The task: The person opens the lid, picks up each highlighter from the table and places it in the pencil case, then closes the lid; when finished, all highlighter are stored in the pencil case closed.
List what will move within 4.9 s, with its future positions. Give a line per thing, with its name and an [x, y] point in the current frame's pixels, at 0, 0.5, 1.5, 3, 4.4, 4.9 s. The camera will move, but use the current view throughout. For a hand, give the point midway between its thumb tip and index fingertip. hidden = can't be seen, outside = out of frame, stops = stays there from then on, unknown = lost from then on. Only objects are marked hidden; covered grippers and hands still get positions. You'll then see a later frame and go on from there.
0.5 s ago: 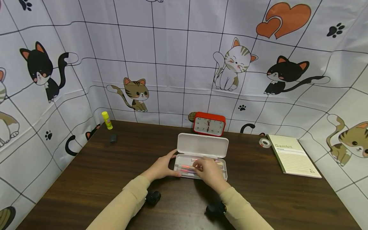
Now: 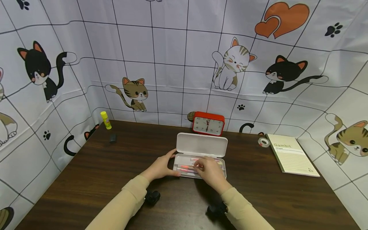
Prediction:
right hand: [193, 168] [198, 167] [217, 164] [221, 159] [222, 158] [224, 154]

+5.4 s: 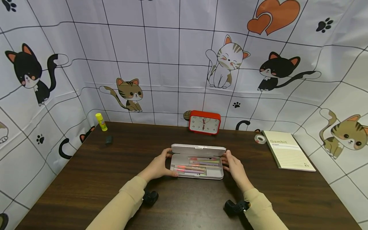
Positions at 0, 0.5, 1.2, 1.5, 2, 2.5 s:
right hand: [222, 152] [221, 153] [219, 160] [218, 162] stops

